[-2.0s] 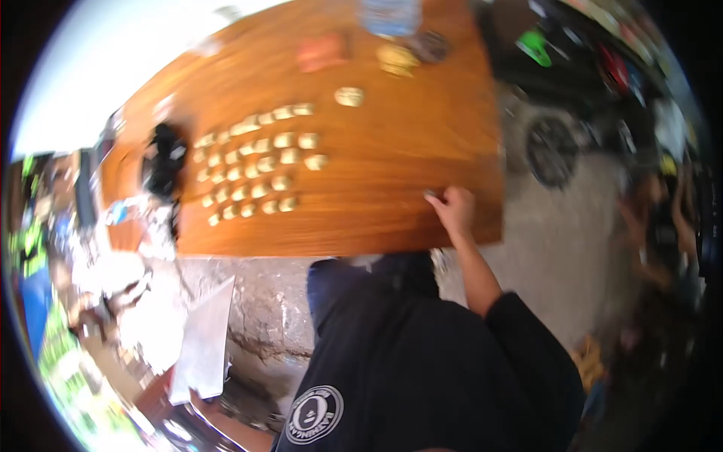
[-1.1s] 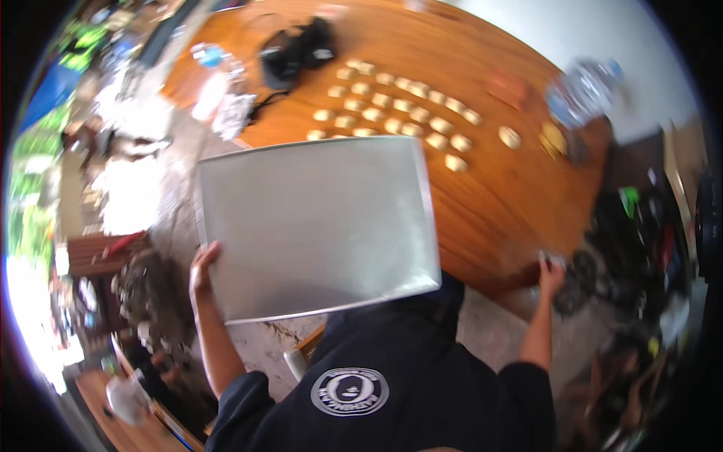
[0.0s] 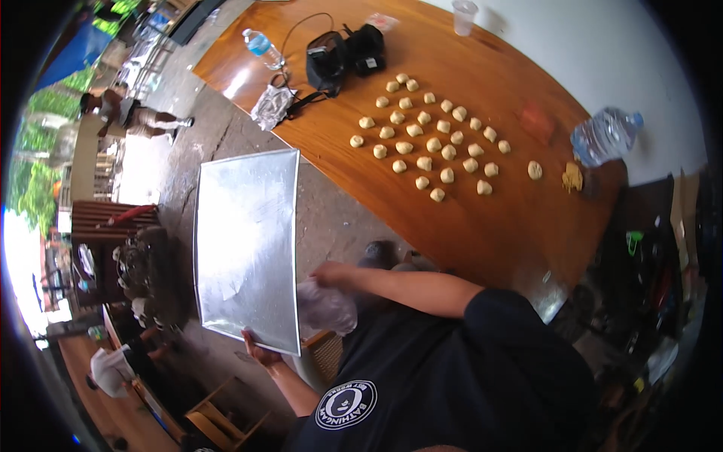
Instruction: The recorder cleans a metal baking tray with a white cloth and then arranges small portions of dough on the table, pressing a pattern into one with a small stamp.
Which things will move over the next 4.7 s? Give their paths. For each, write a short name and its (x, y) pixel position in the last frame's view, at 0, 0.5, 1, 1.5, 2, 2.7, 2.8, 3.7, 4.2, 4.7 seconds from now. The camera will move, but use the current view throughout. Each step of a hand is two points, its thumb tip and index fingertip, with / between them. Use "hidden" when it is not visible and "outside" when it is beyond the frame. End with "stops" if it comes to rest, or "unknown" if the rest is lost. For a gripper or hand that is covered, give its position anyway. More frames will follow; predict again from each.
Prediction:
metal baking tray: (246, 246) (221, 228) (163, 180) (167, 82) (204, 52) (219, 45) (219, 45) (233, 53) (237, 56) (234, 51)
white wiping cloth: (327, 307) (406, 232) (314, 175) (222, 126) (224, 77) (218, 64) (213, 58) (247, 62) (266, 59) (255, 47)
left hand: (241, 329)/(248, 314) (213, 289)/(214, 282) (143, 215)/(154, 212) (145, 109)/(154, 110) (189, 62)/(196, 66) (218, 58)/(221, 57) (209, 72)/(211, 71) (220, 64)/(223, 56) stops
right hand: (315, 279)/(309, 284) (405, 212)/(391, 210) (317, 168)/(314, 164) (223, 124)/(225, 120) (223, 76)/(231, 71) (210, 73)/(214, 70) (204, 68)/(207, 65) (244, 63)/(255, 52) (264, 59)/(275, 49) (252, 47)/(264, 40)

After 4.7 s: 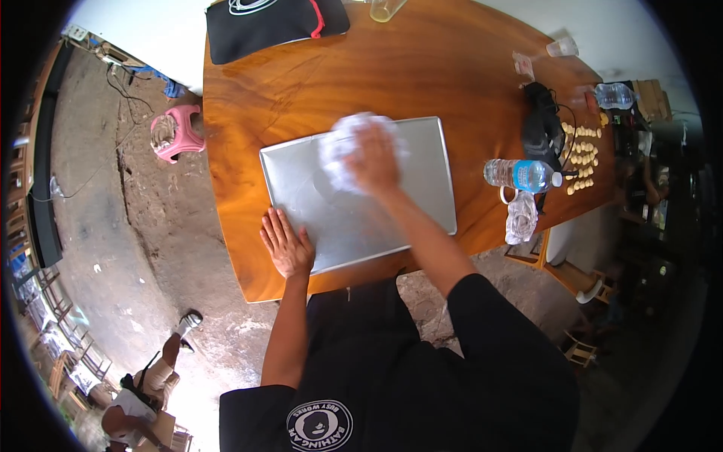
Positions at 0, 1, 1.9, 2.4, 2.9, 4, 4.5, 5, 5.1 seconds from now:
metal baking tray: (358, 192) (360, 194) (356, 193) (359, 194) (354, 196) (374, 186) (373, 192) (368, 185) (365, 184)
white wiping cloth: (361, 153) (333, 158) (433, 163) (350, 171) (336, 214) (338, 247) (370, 259) (417, 241) (440, 231)
right hand: (351, 157)/(361, 130) (312, 169)/(329, 140) (404, 170)/(416, 149) (328, 194)/(325, 172) (325, 223)/(314, 206) (326, 257)/(337, 232) (368, 257)/(376, 245) (412, 232)/(420, 234) (429, 220)/(437, 223)

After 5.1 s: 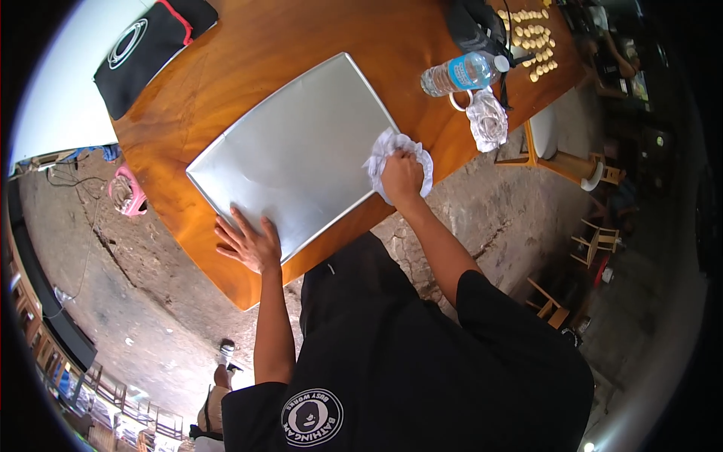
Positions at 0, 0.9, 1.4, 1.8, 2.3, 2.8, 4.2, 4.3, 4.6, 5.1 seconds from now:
metal baking tray: (299, 153) (295, 168) (298, 164) (298, 162) (307, 156) (305, 160) (296, 165) stops
white wiping cloth: (400, 166) (316, 104) (241, 170) (274, 239) (274, 143) (355, 101) (339, 78) (348, 79) (315, 110) (231, 163)
right hand: (384, 160)/(394, 159) (290, 119)/(292, 95) (227, 200)/(216, 178) (277, 260)/(256, 243) (254, 170)/(249, 145) (332, 105)/(345, 82) (324, 81)/(335, 56) (328, 88)/(337, 62) (316, 116)/(309, 89) (220, 178)/(219, 146)

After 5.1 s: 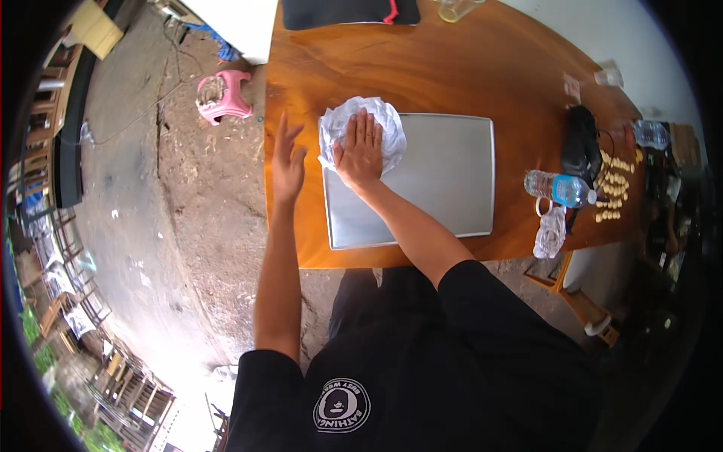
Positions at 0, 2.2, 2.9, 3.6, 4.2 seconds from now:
metal baking tray: (409, 179) (413, 176) (217, 114) (367, 247) (359, 233)
white wiping cloth: (361, 136) (504, 163) (499, 167) (496, 220) (493, 207)
left hand: (304, 153)/(288, 121) (331, 214)/(326, 216) (103, 373)/(91, 335) (299, 274)/(288, 266) (273, 256)/(288, 237)
right hand: (344, 140)/(361, 116) (495, 157)/(503, 145) (514, 165)/(513, 154) (516, 218)/(510, 205) (516, 207)/(505, 191)

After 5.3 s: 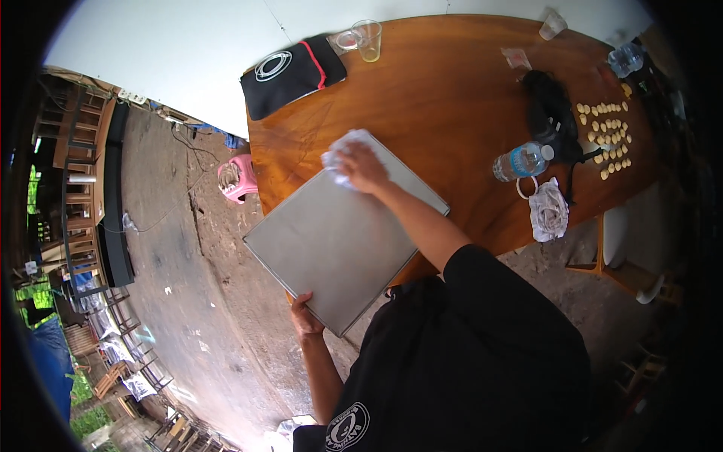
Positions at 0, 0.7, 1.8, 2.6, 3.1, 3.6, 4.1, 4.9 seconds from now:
metal baking tray: (342, 232) (339, 239) (140, 245) (201, 369) (178, 364) (177, 262) (365, 246) (351, 226)
white wiping cloth: (351, 158) (394, 211) (457, 161) (335, 181) (353, 293) (335, 292) (498, 246) (362, 221)
left hand: (308, 294)/(305, 275) (278, 284)/(296, 266) (150, 364)/(145, 356) (218, 443)/(214, 437) (197, 445)/(195, 442) (180, 352)/(173, 342) (332, 298)/(349, 288) (317, 281)/(310, 277)
right hand: (336, 177)/(331, 160) (380, 226)/(374, 210) (444, 158)/(458, 142) (345, 187)/(338, 178) (358, 283)/(353, 275) (342, 298)/(336, 288) (491, 263)/(495, 251) (362, 229)/(354, 211)

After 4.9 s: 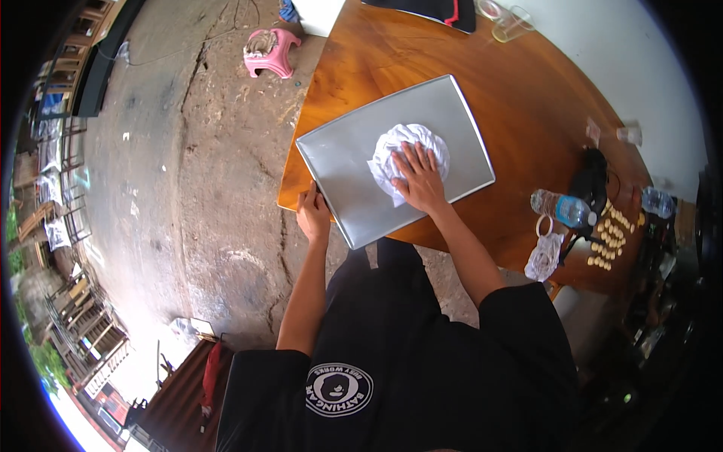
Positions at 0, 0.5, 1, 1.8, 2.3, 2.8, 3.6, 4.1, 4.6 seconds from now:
metal baking tray: (393, 158) (390, 137) (393, 137) (374, 150) (390, 137) (388, 138) (394, 136) (392, 151) (400, 146)
white wiping cloth: (409, 162) (374, 105) (319, 122) (397, 104) (414, 86) (465, 150) (382, 199) (439, 89) (368, 220)
left hand: (318, 192)/(312, 184) (332, 192)/(320, 178) (331, 194)/(320, 179) (318, 207)/(307, 194) (323, 192)/(313, 179) (316, 196)/(304, 183) (318, 193)/(307, 178) (320, 201)/(309, 187) (319, 193)/(320, 183)
right hand: (404, 168)/(407, 147) (344, 129)/(346, 105) (320, 141)/(308, 120) (380, 124)/(384, 107) (388, 92)/(406, 77) (442, 151)/(460, 138) (370, 218)/(375, 192) (411, 83)/(432, 72) (371, 239)/(352, 233)

